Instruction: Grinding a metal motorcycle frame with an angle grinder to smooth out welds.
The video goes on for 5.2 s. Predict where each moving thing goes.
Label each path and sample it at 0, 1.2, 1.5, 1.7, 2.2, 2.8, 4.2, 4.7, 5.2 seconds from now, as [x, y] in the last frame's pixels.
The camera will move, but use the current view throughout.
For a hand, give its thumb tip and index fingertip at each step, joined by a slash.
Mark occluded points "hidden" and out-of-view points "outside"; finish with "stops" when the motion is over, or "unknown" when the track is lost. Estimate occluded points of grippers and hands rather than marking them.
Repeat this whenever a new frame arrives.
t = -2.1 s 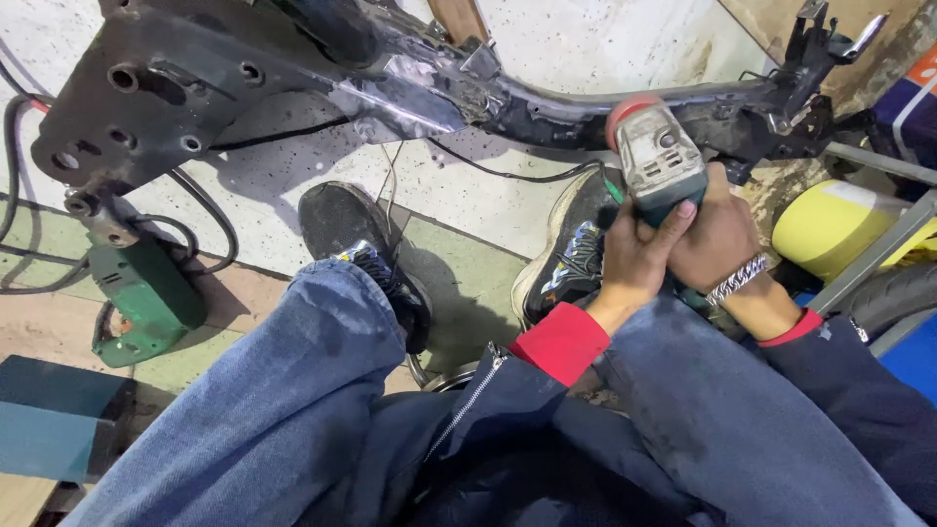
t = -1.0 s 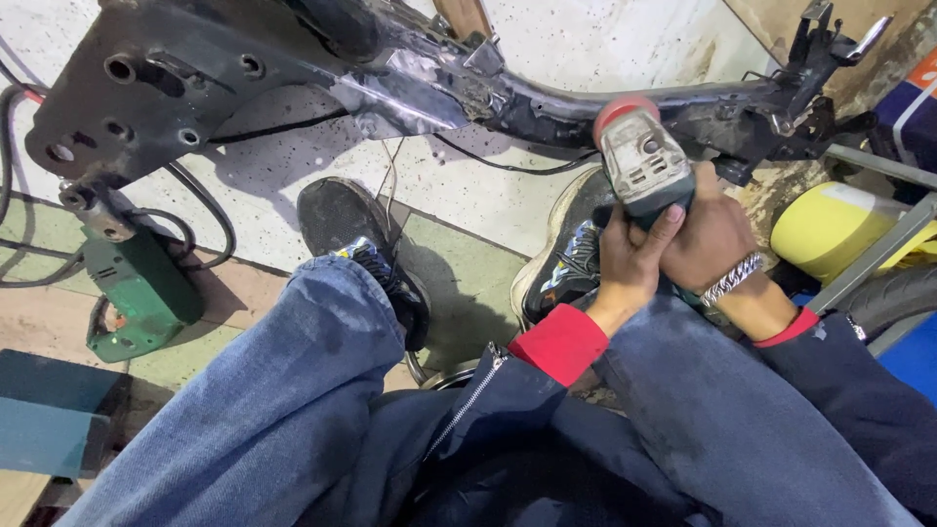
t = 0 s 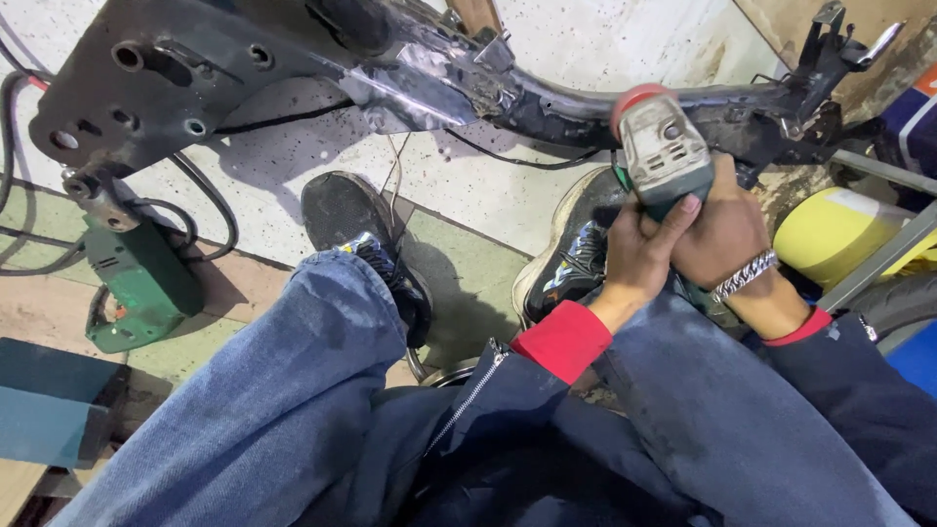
teal and silver angle grinder: [674, 184] [651, 191] [651, 194] [657, 188] [649, 189] [648, 189] [641, 186] stops
left hand: [692, 209]/[674, 191] [686, 210]/[660, 197] [682, 211]/[657, 195] [685, 212]/[659, 188] [681, 210]/[657, 190] [680, 209]/[656, 185] [667, 210]/[643, 182] stops
right hand: [649, 213]/[694, 166] [657, 217]/[675, 174] [655, 216]/[674, 179] [661, 212]/[683, 179] [653, 214]/[675, 178] [655, 209]/[675, 175] [646, 211]/[663, 169] [641, 210]/[659, 166] [638, 211]/[655, 161]

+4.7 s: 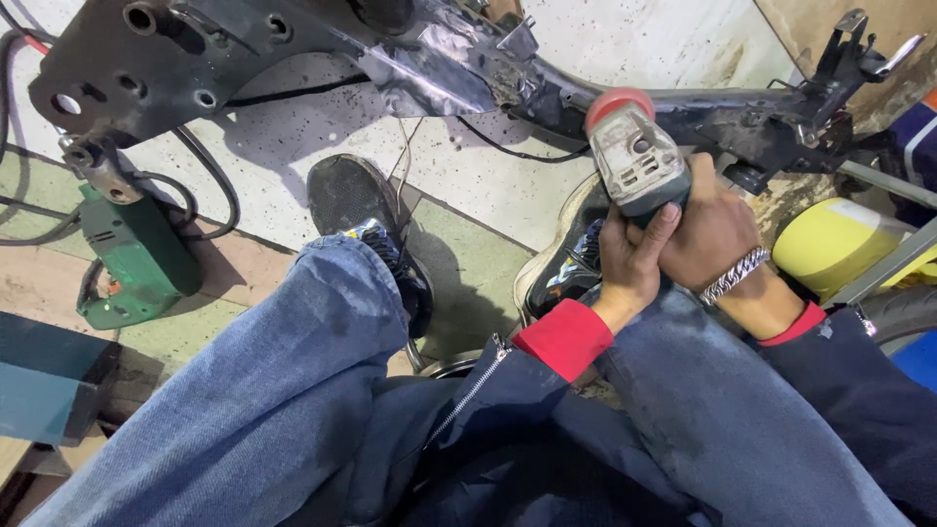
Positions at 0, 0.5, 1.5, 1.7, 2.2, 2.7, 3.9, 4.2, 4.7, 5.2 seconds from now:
teal and silver angle grinder: [653, 187] [651, 185] [646, 184] [645, 183] [643, 179] [641, 176] [634, 172] [634, 171] [633, 166] [636, 157]
left hand: [682, 213]/[658, 185] [678, 212]/[655, 183] [673, 209]/[652, 180] [673, 210]/[651, 177] [674, 205]/[649, 177] [670, 203]/[649, 177] [665, 198]/[642, 166] [663, 199]/[640, 170] [663, 193]/[640, 166] [655, 181]/[646, 170]
right hand: [656, 214]/[676, 170] [653, 214]/[673, 165] [648, 212]/[671, 169] [648, 211]/[668, 166] [647, 205]/[667, 167] [643, 203]/[664, 164] [638, 196]/[659, 160] [639, 197]/[657, 157] [637, 195]/[656, 151] [619, 190]/[660, 137]

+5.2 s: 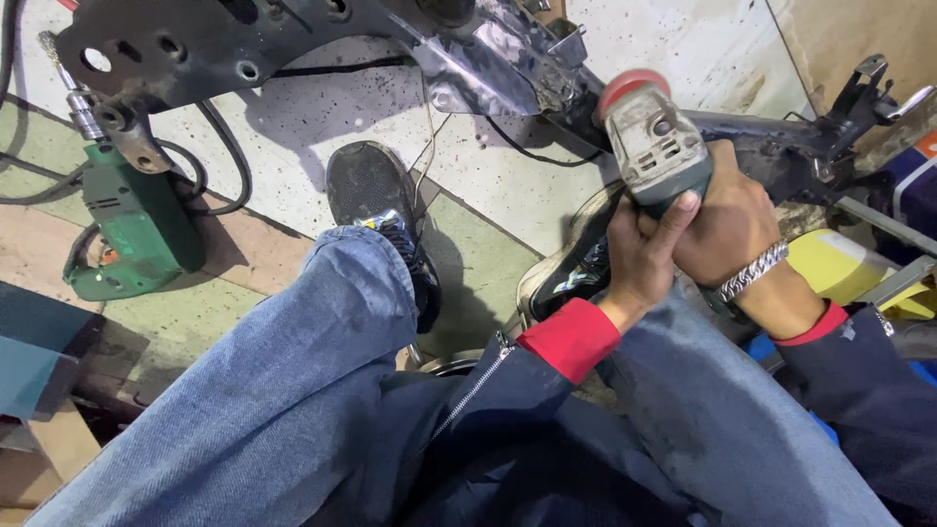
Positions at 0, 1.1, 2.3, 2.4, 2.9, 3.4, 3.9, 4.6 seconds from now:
teal and silver angle grinder: [671, 176] [701, 227] [703, 233] [689, 222] [703, 224] [700, 219] stops
left hand: [690, 202]/[676, 190] [729, 241]/[698, 236] [738, 247]/[692, 213] [724, 233]/[673, 199] [741, 232]/[685, 201] [734, 226]/[683, 199] [729, 225]/[674, 195] [726, 221]/[674, 191]
right hand: [648, 206]/[696, 160] [689, 241]/[723, 220] [668, 251]/[703, 227] [658, 240]/[691, 216] [685, 226]/[702, 224] [689, 217]/[706, 218] [690, 210]/[704, 215] [691, 208]/[704, 215]

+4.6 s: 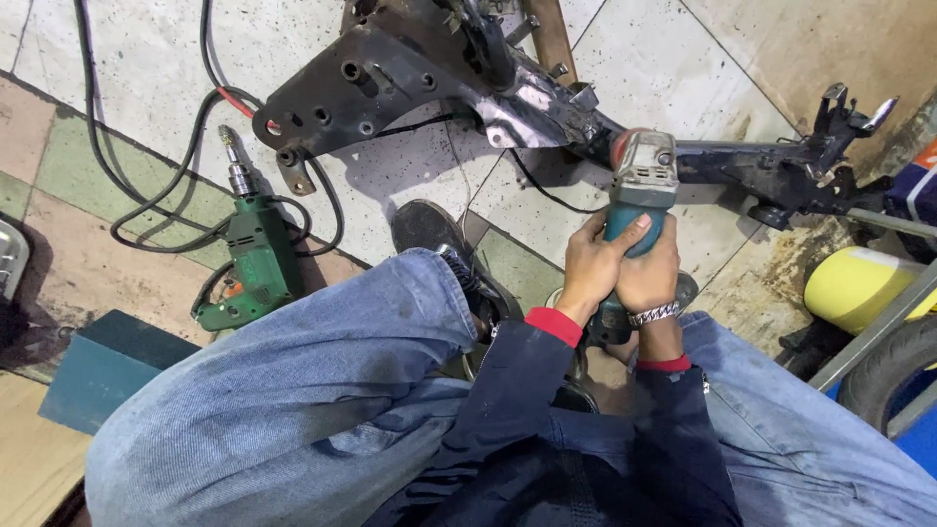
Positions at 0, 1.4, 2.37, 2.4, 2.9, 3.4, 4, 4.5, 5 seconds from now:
left hand: [649, 218]/[621, 209] [645, 210]/[614, 199] [647, 208]/[616, 197] [648, 208]/[616, 198] [646, 209]/[614, 199] [647, 206]/[615, 196] stops
right hand: [626, 214]/[643, 221] [602, 222]/[638, 214] [606, 217]/[638, 214] [608, 216]/[637, 214] [611, 211]/[637, 213] [598, 222]/[636, 214] [607, 214]/[634, 212] stops

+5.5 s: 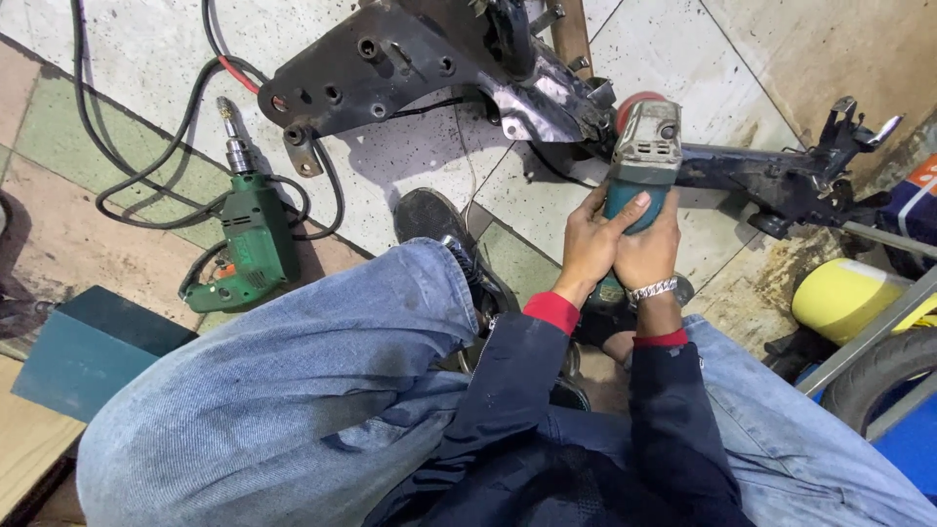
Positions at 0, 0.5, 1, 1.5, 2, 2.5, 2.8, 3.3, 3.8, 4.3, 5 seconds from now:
teal and silver angle grinder: [637, 199] [635, 194] [651, 239] [644, 233] [644, 241] [644, 242] [647, 242] [652, 241] [652, 239] [651, 238] [640, 242]
left hand: [657, 195]/[626, 181] [658, 190]/[628, 179] [672, 239]/[637, 223] [667, 234]/[628, 217] [667, 241]/[632, 224] [665, 243]/[628, 225] [666, 245]/[632, 227] [670, 241]/[634, 226] [672, 237]/[633, 222] [670, 238]/[632, 223] [663, 245]/[630, 226]
right hand: [616, 204]/[646, 199] [622, 206]/[650, 202] [634, 241]/[657, 238] [627, 237]/[652, 232] [624, 242]/[649, 241] [628, 240]/[650, 242] [627, 240]/[650, 243] [633, 237]/[657, 241] [632, 237]/[657, 240] [628, 239]/[656, 240] [611, 244]/[644, 244]

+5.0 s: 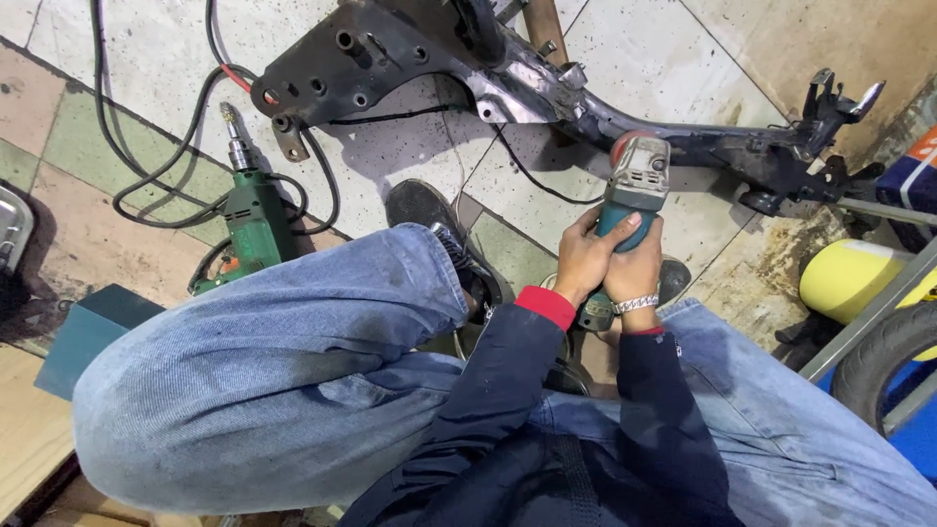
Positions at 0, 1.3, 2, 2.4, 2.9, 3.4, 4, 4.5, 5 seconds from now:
teal and silver angle grinder: [625, 220] [629, 214] [627, 212] [623, 212] [619, 208] [616, 207] stops
left hand: [644, 217]/[616, 206] [643, 212]/[616, 203] [641, 208]/[615, 200] [638, 206]/[610, 197] [635, 206]/[605, 197] [633, 204]/[603, 195] [627, 203]/[599, 193] [630, 200]/[602, 191] [630, 196]/[603, 187]
right hand: [598, 224]/[631, 222] [598, 218]/[634, 214] [600, 217]/[632, 215] [599, 216]/[629, 214] [593, 214]/[627, 209] [589, 216]/[623, 209] stops

